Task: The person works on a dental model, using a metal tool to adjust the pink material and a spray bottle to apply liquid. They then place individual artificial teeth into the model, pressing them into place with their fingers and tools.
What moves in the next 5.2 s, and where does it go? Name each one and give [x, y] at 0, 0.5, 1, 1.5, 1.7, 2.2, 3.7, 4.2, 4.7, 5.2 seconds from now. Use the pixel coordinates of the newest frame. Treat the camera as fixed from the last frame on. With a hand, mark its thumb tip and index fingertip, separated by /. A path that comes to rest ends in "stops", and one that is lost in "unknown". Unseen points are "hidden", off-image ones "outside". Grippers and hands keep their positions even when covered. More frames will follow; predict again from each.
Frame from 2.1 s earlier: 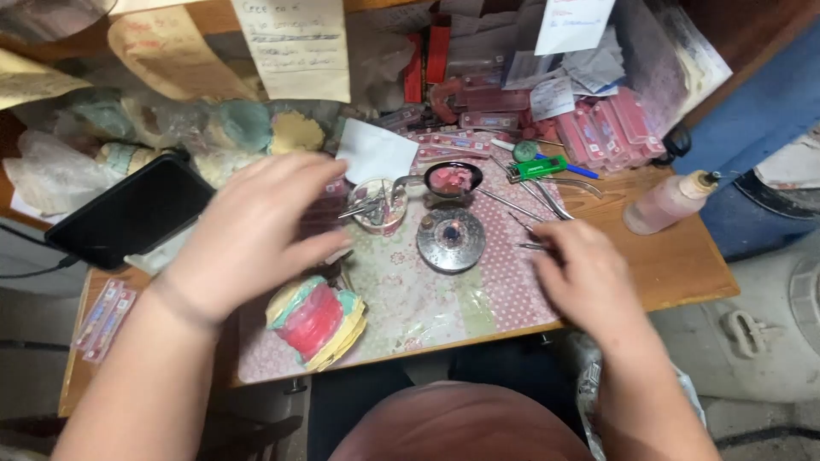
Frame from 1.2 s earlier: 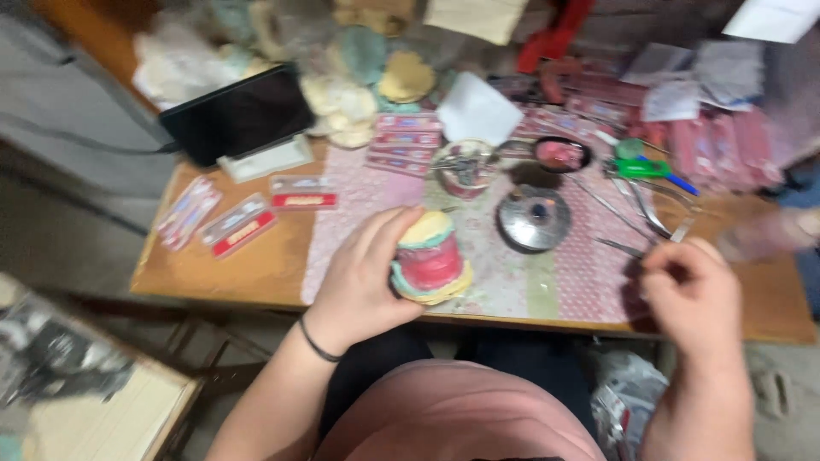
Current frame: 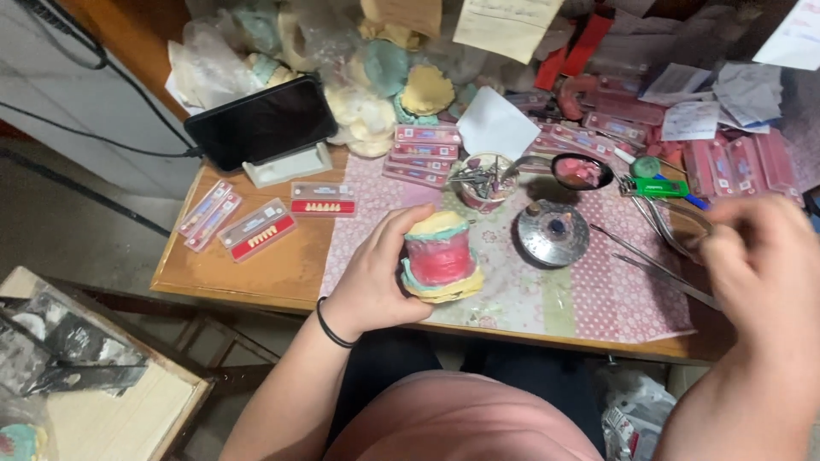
long thin metal wax carver: [692, 237] [563, 299] [567, 302] [583, 296] [713, 225] [715, 136] [697, 136] [574, 303] [572, 304] [559, 316]
left hand: [433, 299]/[431, 211] [428, 303]/[429, 217] [427, 305]/[426, 215] [418, 306]/[426, 212] [427, 306]/[425, 216] [429, 305]/[424, 214] [434, 306]/[422, 212] [417, 307]/[424, 211] [429, 307]/[428, 221] [433, 306]/[426, 224]
right hand: [724, 233]/[714, 219] [499, 286]/[523, 287] [500, 289]/[520, 291] [497, 286]/[521, 293] [653, 206]/[697, 212] [630, 152]/[656, 150] [648, 137]/[657, 163] [501, 288]/[529, 288] [490, 292]/[515, 295] [471, 296]/[502, 304]

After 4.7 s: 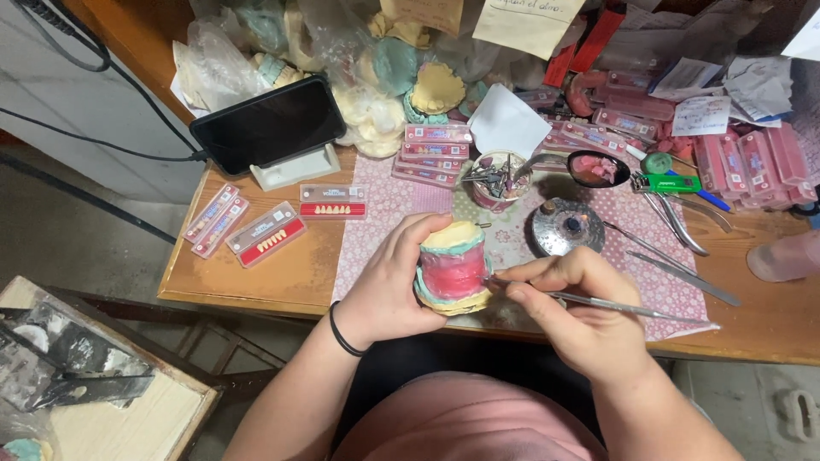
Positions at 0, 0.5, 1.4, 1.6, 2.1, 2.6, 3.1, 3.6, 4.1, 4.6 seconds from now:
dental model with pink wax rims: [452, 269] [449, 269] [451, 256] [451, 251] [452, 250] stops
long thin metal wax carver: [602, 303] [590, 317] [718, 253] [676, 233] stops
squeeze bottle of pink liquid: [785, 259] [785, 259] [785, 259] [785, 259] [785, 259] [785, 259] [785, 259] outside [688, 277] [644, 272]
left hand: [448, 309]/[447, 221] [452, 308]/[445, 224] [462, 315]/[430, 200] [462, 313]/[410, 183] [465, 312]/[441, 267] [464, 296]/[459, 261] [463, 300]/[462, 265] [463, 301]/[467, 263] [465, 300]/[471, 264] [473, 311]/[461, 264]
right hand: [516, 293]/[542, 296] [497, 298]/[530, 305] [729, 253]/[747, 247] [699, 253]/[710, 246] [514, 311]/[515, 265] [479, 296]/[493, 258] [503, 305]/[526, 258] [772, 266]/outside [657, 302]/[682, 270] [612, 289]/[628, 264]

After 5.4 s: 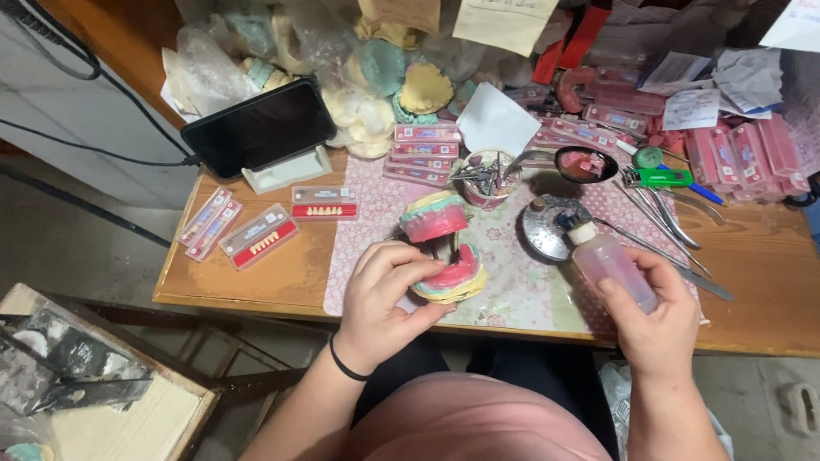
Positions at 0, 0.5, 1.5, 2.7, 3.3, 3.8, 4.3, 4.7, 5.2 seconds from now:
squeeze bottle of pink liquid: [610, 268] [610, 268] [611, 268] [524, 309] [523, 305] [524, 299] [527, 305] [523, 305] [517, 314]
right hand: [604, 282]/[621, 258] [605, 283]/[622, 257] [604, 285]/[620, 260] [521, 339]/[528, 289] [518, 329]/[528, 287] [518, 319]/[535, 281] [522, 329]/[536, 284] [517, 329]/[535, 287] [511, 338]/[526, 292]

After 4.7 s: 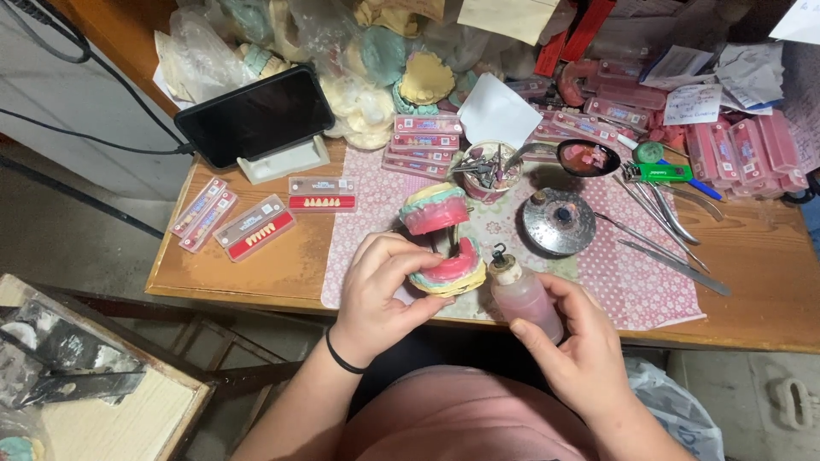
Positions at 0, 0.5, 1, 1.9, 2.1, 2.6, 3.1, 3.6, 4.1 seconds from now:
metal wax spatula with dark tip: [641, 236] [641, 236] [641, 236] [641, 236] [641, 236] [641, 236] [643, 224] [675, 246] [641, 232]
squeeze bottle of pink liquid: [523, 300] [518, 309] [512, 317] [700, 263] [787, 246] [776, 243] stops
left hand: [453, 293]/[436, 261] [453, 299]/[434, 254] [452, 299]/[425, 245] [449, 295]/[437, 258] stops
right hand: [516, 323]/[534, 281] [510, 332]/[525, 287] [501, 341]/[518, 296] [689, 281]/[732, 242] [762, 262]/[815, 238] [731, 260]/[723, 254] [657, 260]/[650, 251] [663, 245]/[657, 217] [657, 231]/[626, 223]

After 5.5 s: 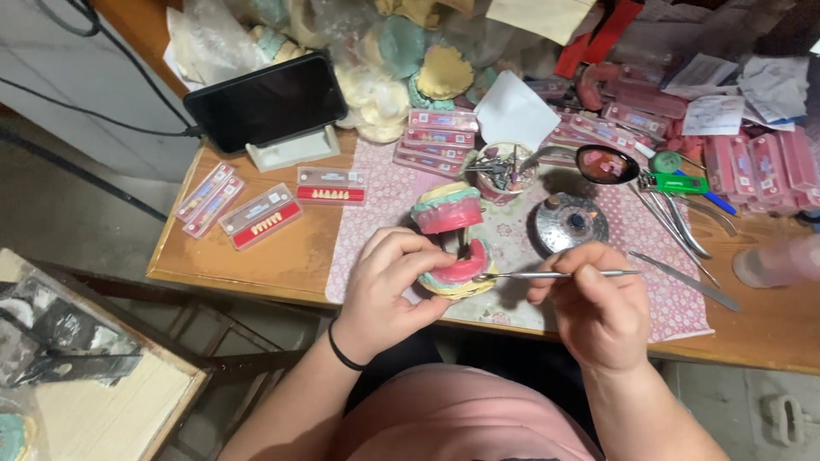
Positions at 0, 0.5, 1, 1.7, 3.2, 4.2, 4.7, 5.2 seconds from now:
metal wax spatula with dark tip: [561, 274] [543, 269] [521, 291] [684, 198] [481, 322] [566, 274] [579, 247] [543, 254]
left hand: [450, 289]/[451, 260] [450, 288]/[453, 259] [451, 285]/[451, 259] [450, 292]/[443, 254] [448, 295]/[441, 246] [448, 292]/[446, 251] [456, 292]/[456, 259] [427, 202]/[423, 160]
right hand: [585, 273]/[562, 268] [560, 270]/[540, 266] [510, 290]/[497, 289] [706, 189]/[687, 191] [481, 331]/[474, 318] [575, 269]/[562, 268] [570, 260]/[560, 251] [486, 298]/[528, 272]

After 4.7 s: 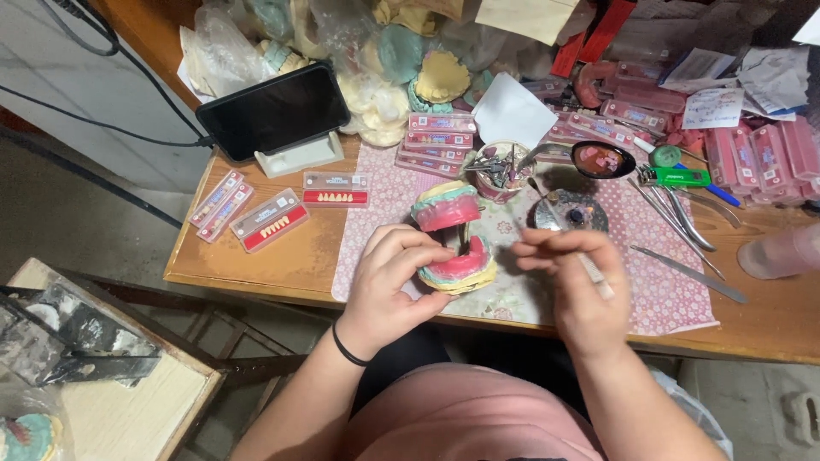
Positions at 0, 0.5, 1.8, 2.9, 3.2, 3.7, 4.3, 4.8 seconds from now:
dental model with pink wax rims: [454, 238] [456, 241] [448, 261] [452, 256] [449, 248] [456, 242] stops
metal wax spatula with dark tip: [571, 239] [536, 248] [525, 262] [533, 269] [528, 276] [587, 275] [625, 262] [531, 328]
left hand: [454, 287]/[451, 255] [420, 199]/[417, 160] [430, 242]/[457, 210] [432, 234]/[460, 206] [428, 213]/[457, 191] [429, 193]/[454, 172] [471, 323]/[445, 258] [481, 291]/[471, 254]
right hand: [564, 253]/[555, 245] [484, 293]/[524, 266] [482, 307]/[515, 295] [485, 302]/[521, 307] [482, 299]/[519, 304] [576, 271]/[571, 253] [623, 260]/[617, 244] [512, 319]/[533, 327]

